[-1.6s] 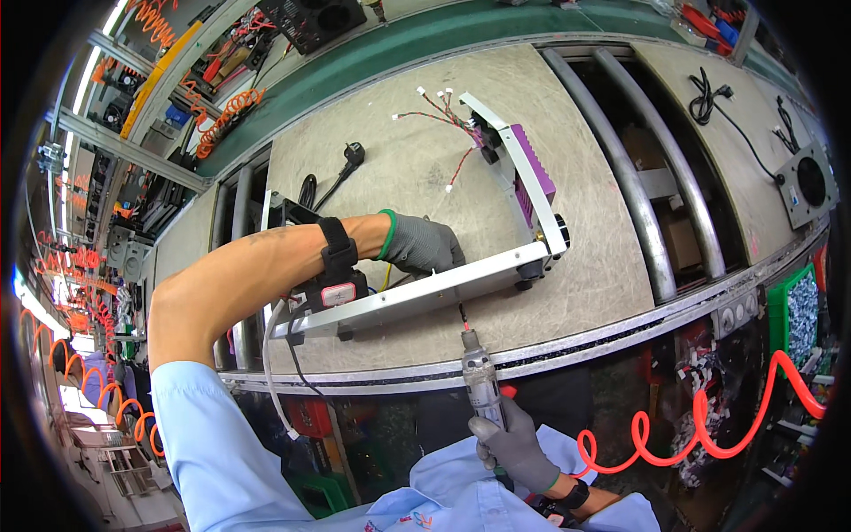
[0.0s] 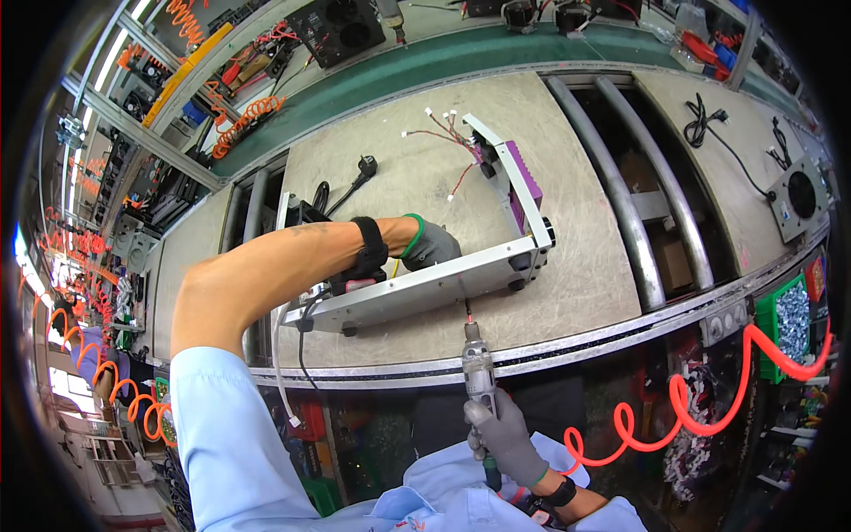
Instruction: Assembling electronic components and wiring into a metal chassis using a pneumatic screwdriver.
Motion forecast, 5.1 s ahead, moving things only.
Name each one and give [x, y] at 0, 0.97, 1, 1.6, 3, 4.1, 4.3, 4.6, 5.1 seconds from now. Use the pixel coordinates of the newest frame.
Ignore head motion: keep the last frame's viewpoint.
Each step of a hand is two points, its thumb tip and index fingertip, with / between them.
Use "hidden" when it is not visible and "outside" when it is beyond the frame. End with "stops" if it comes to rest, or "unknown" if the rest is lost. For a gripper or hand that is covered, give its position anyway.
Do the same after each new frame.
grey metal chassis with purple heatsink: [432, 286] [429, 289] [429, 290] [430, 291] [433, 297] [434, 292] [435, 294] [432, 295] [436, 305]
left hand: [430, 281]/[434, 279] [431, 286]/[437, 287] [431, 287]/[437, 288] [429, 288]/[436, 289] [429, 296]/[439, 290] [438, 282]/[441, 280] [429, 279]/[433, 275] [442, 287]/[438, 293] [442, 301]/[447, 299]
right hand: [469, 405]/[473, 408] [469, 418]/[475, 417] [469, 418]/[475, 418] [468, 417]/[471, 417] [460, 416]/[468, 417] [466, 423]/[475, 418] [465, 422]/[473, 418] [468, 423]/[474, 419] [478, 425]/[477, 424]

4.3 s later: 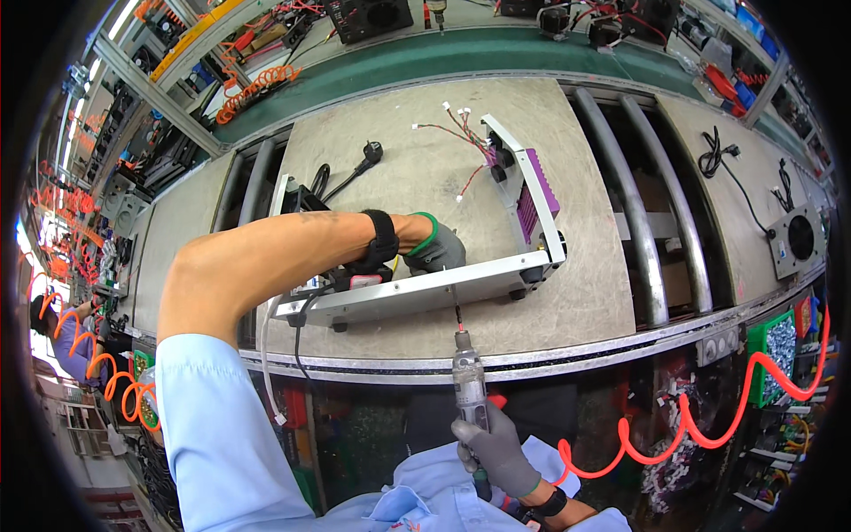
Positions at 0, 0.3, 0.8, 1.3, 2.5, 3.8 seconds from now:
left hand: [427, 274]/[431, 270] [442, 285]/[437, 290] [441, 298]/[446, 297] [435, 299]/[447, 300] [422, 294]/[438, 297] [381, 303]/[373, 279]
right hand: [456, 426]/[462, 422] [458, 427]/[463, 423] [467, 430]/[465, 428] [458, 426]/[459, 424] [447, 429]/[453, 426] [683, 405]/[700, 396]

